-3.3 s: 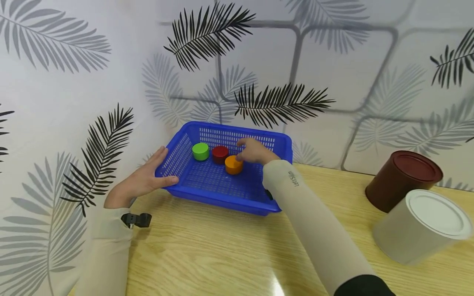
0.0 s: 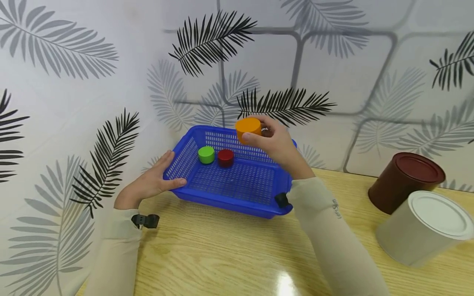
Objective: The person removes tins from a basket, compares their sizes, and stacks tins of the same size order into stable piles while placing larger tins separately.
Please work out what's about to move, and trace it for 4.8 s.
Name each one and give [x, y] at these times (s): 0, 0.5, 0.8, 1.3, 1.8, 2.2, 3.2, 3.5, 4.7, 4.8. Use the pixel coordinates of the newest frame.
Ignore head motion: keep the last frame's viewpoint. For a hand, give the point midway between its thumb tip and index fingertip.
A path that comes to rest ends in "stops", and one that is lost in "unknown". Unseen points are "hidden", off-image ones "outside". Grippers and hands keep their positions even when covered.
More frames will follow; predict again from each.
small orange tin: [248, 130] [285, 139] [307, 150] [313, 168] [316, 175] stops
right hand: [245, 129] [279, 137] [300, 149] [307, 166] [310, 171] [311, 172] [315, 165] [315, 159] [264, 121] [258, 123]

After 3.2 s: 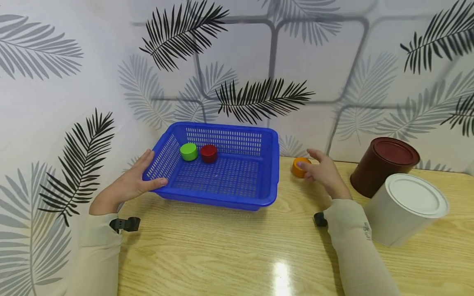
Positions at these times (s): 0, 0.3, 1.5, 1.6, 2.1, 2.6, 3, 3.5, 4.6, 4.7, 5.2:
small red tin: [209, 153] [209, 153] [209, 153] [209, 153] [209, 153] [209, 153] [208, 160] [205, 165] [202, 156] [200, 151] [199, 138]
right hand: [299, 155] [297, 149] [244, 114] [238, 117] [220, 130] [216, 152] [214, 153] [213, 159] [205, 155] [204, 150] [202, 136]

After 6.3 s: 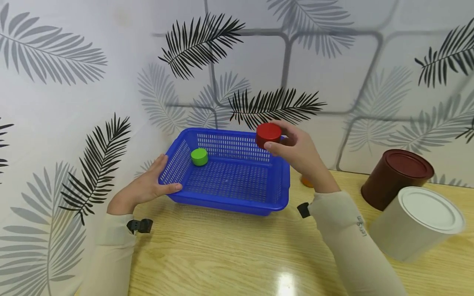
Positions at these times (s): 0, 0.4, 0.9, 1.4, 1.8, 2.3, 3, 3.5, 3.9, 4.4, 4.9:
small red tin: [268, 136] [310, 149] [315, 161] [315, 168] stops
right hand: [266, 135] [304, 148] [311, 159] [311, 164] [310, 165] [311, 167] [306, 142] [253, 127] [228, 110] [209, 111] [205, 149]

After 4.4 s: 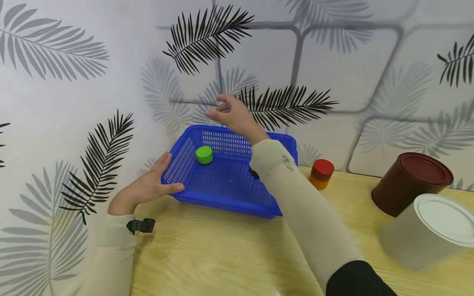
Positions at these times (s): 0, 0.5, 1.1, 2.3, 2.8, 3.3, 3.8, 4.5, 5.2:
small green tin: [204, 155] [204, 155] [201, 161] [207, 139] [232, 131] [250, 131] [273, 137] [325, 152] [326, 161]
right hand: [214, 109] [209, 147] [208, 154] [210, 139] [233, 129] [249, 130] [271, 137] [320, 150] [322, 158]

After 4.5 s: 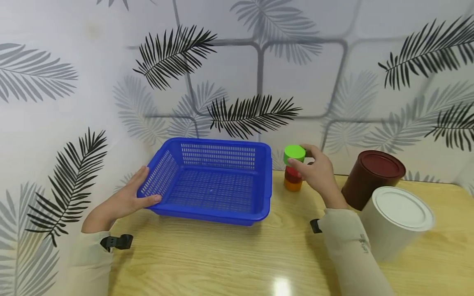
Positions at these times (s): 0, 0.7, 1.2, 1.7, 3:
right hand: [290, 152] [293, 161] [293, 162] [291, 173] [291, 173]

